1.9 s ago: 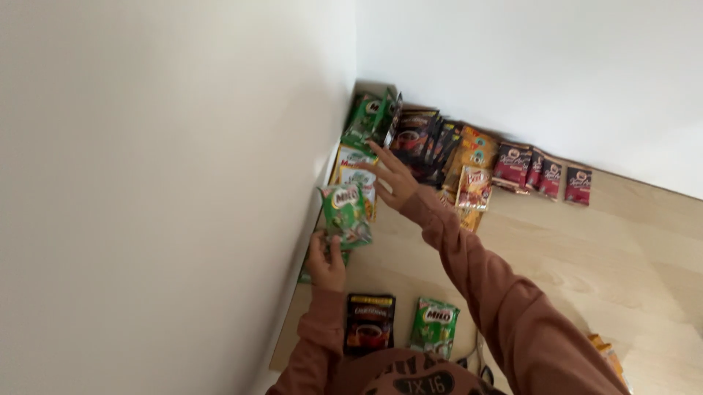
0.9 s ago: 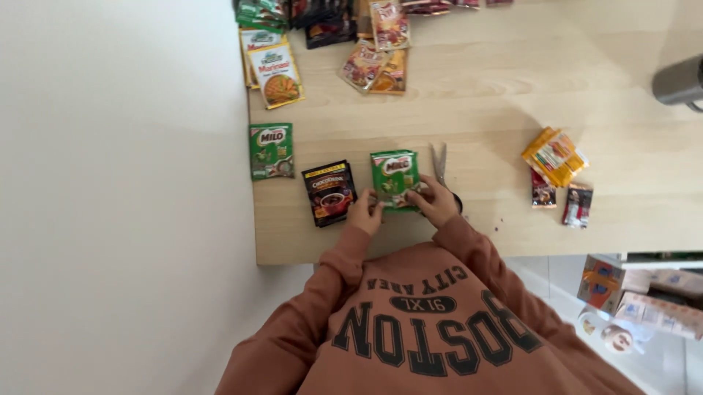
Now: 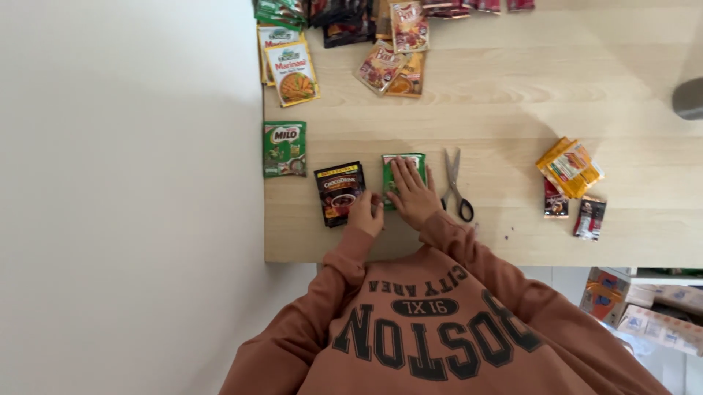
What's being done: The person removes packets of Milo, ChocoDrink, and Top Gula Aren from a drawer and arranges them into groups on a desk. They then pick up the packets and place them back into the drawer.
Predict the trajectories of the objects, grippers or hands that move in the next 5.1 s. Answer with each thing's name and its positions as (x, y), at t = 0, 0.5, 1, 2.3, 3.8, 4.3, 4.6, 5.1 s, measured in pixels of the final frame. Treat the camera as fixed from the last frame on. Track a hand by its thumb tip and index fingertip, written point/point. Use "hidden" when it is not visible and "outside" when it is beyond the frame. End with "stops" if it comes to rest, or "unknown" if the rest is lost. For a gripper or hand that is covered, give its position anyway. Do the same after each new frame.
green Milo packet: (404, 179) (388, 180) (388, 180) (388, 180) hidden hidden hidden hidden
green Milo packet: (285, 149) (285, 149) (285, 149) (304, 119) (402, 174) (393, 168) (345, 164) (323, 162)
stack of dark ChocoDrink packets: (342, 194) (342, 194) (342, 194) (342, 194) (338, 189) (334, 189) (287, 188) (283, 189)
left hand: (380, 202)/(376, 197) (355, 191)/(356, 188) (306, 179)/(304, 173) (292, 182)/(289, 174) (359, 190)/(320, 162) (355, 185)/(334, 158) (312, 179)/(282, 157) (303, 169)/(270, 156)
right hand: (388, 193)/(393, 163) (389, 182)/(384, 162) (329, 152)/(321, 142) (329, 126)/(330, 113) (384, 197)/(393, 158) (373, 185)/(383, 149) (332, 186)/(334, 147) (312, 186)/(318, 146)

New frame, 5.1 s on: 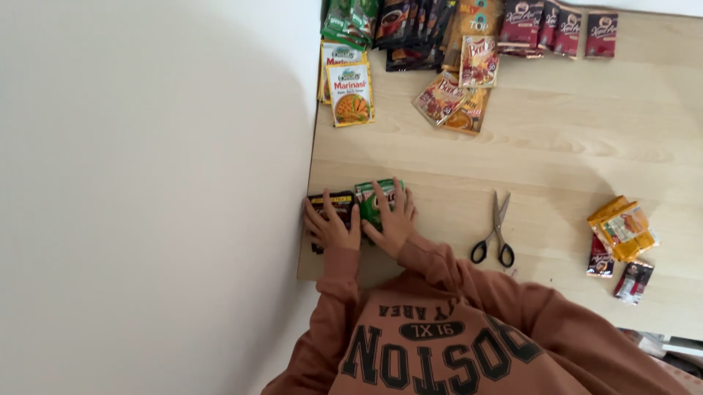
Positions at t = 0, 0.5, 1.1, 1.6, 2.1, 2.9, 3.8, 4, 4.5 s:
green Milo packet: (381, 205) (388, 228) (388, 228) (388, 228) (388, 228) (388, 228) (388, 228) (397, 217) (378, 213)
BonCabe seasoning sachet: (479, 61) (479, 61) (461, 78) (432, 83) (382, 101) (393, 88) stops
BonCabe seasoning sachet: (440, 99) (440, 99) (427, 117) (384, 110) (384, 114) (384, 121) stops
orange Top Gula Aren packet: (469, 112) (469, 112) (469, 112) (469, 112) (461, 113) (461, 251) (477, 250) (473, 251) (456, 225)
left hand: (357, 206)/(325, 190) (403, 177)/(399, 158) (453, 151)/(456, 122) (417, 136)/(399, 102) (404, 149)/(402, 131) (450, 238)/(444, 227) (459, 244)/(456, 221) (426, 243)/(412, 211) (404, 236)/(399, 206)
right hand: (364, 223)/(374, 185) (425, 178)/(429, 156) (472, 99)/(482, 96) (450, 98)/(449, 95) (444, 126)/(481, 118) (465, 265)/(466, 257) (489, 254)/(508, 232) (446, 269)/(471, 232) (437, 240)/(455, 210)

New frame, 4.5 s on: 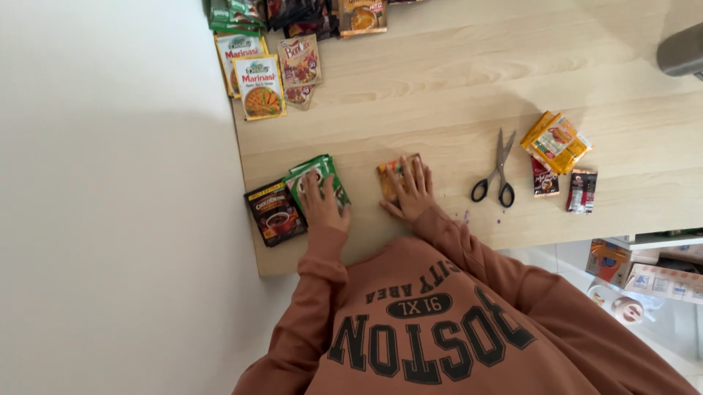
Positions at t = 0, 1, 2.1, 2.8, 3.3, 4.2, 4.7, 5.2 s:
orange Top Gula Aren packet: (402, 182) (405, 198) (405, 198) hidden hidden hidden hidden hidden
orange Top Gula Aren packet: (362, 16) (361, 9) (396, 159) (403, 183) (401, 189) (386, 189) stops
orange Top Gula Aren packet: hidden outside outside outside outside outside (356, 1) outside
left hand: (344, 203)/(331, 176) (349, 74)/(343, 50) (376, 185)/(372, 175) (395, 209)/(385, 197) (395, 212)/(384, 204) (340, 83)/(334, 70) (330, 63)/(325, 48) (328, 68)/(326, 58)
right hand: (381, 200)/(390, 167) (380, 26)/(388, 24) (422, 171)/(418, 165) (413, 205)/(411, 180) (409, 209)/(409, 180) (375, 63)/(375, 50) (365, 21)/(372, 7) (356, 4)/outside

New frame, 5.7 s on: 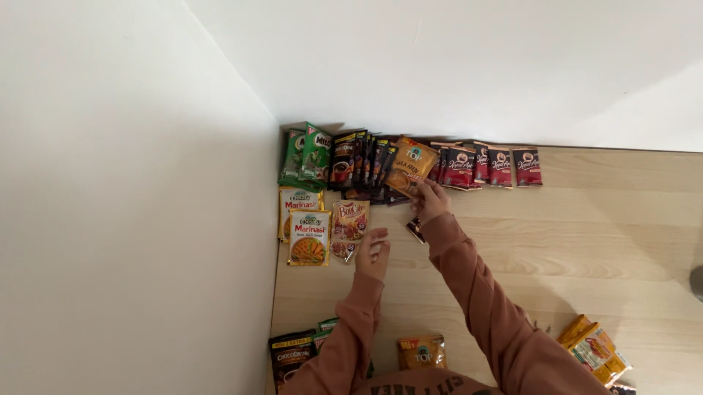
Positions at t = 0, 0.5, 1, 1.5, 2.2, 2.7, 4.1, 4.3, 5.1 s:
green Milo packet: (327, 335) (327, 335) (327, 335) (327, 335) (351, 330) (407, 349) outside outside outside
orange Top Gula Aren packet: (411, 167) (426, 226) (430, 334) (431, 345) (427, 330) stops
left hand: (387, 243)/(385, 233) (387, 301)/(387, 292) (405, 363)/(399, 340) (416, 380)/(411, 359) (347, 379)/(328, 361) (391, 378)/(385, 358) outside outside outside
right hand: (420, 183)/(421, 179) (443, 237)/(441, 240) (451, 352)/(447, 346) (428, 387)/(422, 370) (366, 348)/(369, 342) (433, 380)/(428, 370) outside outside outside

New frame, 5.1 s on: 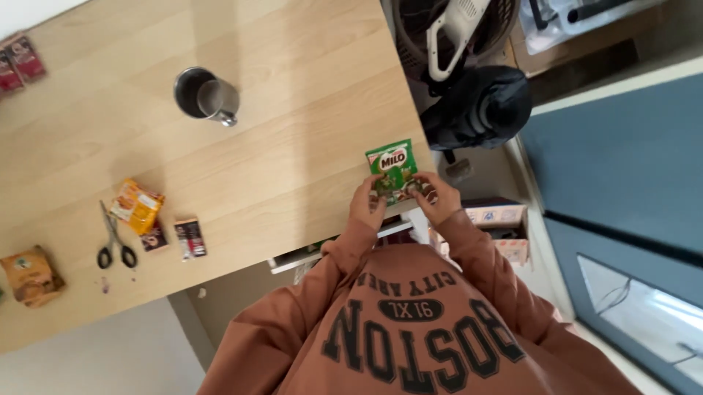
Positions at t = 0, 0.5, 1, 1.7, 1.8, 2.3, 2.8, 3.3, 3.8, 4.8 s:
green Milo packet: (22, 282) (22, 282) (22, 282) (22, 282) (22, 282) (22, 282) (22, 282) (31, 277) (22, 289) (282, 320)
green Milo packet: (393, 172) (423, 160) (409, 189) stops
left hand: (383, 198)/(380, 173) (396, 197)/(387, 178) (329, 242)/(313, 232) (174, 344)/(161, 345) (153, 350)/(139, 352) (50, 347)/(44, 344) (13, 317)/(6, 310) (25, 288)/(11, 279) (18, 289)/(3, 281) (268, 318)/(268, 296)
right hand: (413, 193)/(414, 176) (422, 185)/(415, 177) (337, 217)/(328, 215) (155, 319)/(151, 320) (135, 321)/(133, 322) (22, 313)/(21, 312) (40, 282)/(39, 274) (50, 274)/(53, 256) (19, 290)/(24, 276) (294, 328)/(301, 312)

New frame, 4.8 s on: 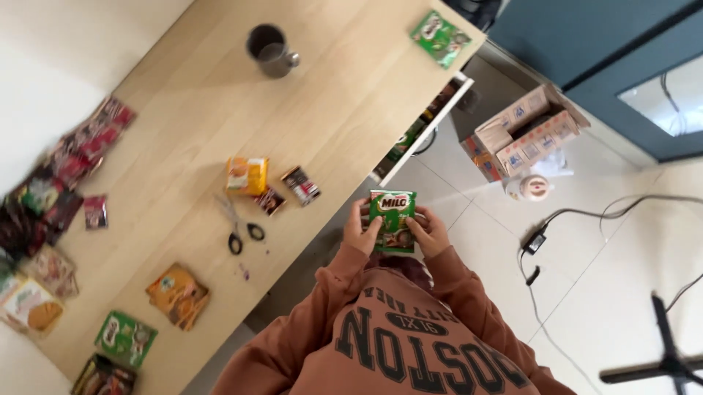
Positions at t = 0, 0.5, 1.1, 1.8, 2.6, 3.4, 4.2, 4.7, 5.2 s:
green Milo packet: (392, 221) (478, 180) (491, 121) (462, 12) (440, 0) (440, 0) hidden hidden hidden
stack of dark ChocoDrink packets: (104, 377) (104, 377) (104, 377) (104, 377) (104, 377) (104, 377) (104, 377) (104, 377) (113, 328)
left hand: (379, 217)/(369, 199) (464, 173)/(457, 155) (476, 124)/(474, 109) (456, 26)/(445, 12) (449, 83)/(431, 81) (389, 248)/(376, 257) (235, 291)/(225, 295) (177, 326)/(167, 326) (167, 326)/(157, 325)
right hand: (409, 219)/(407, 207) (496, 181)/(493, 171) (509, 129)/(508, 117) outside (454, 34)/(447, 38) (367, 223)/(363, 226) (219, 280)/(219, 281) (178, 297)/(177, 296) (156, 305)/(165, 297)

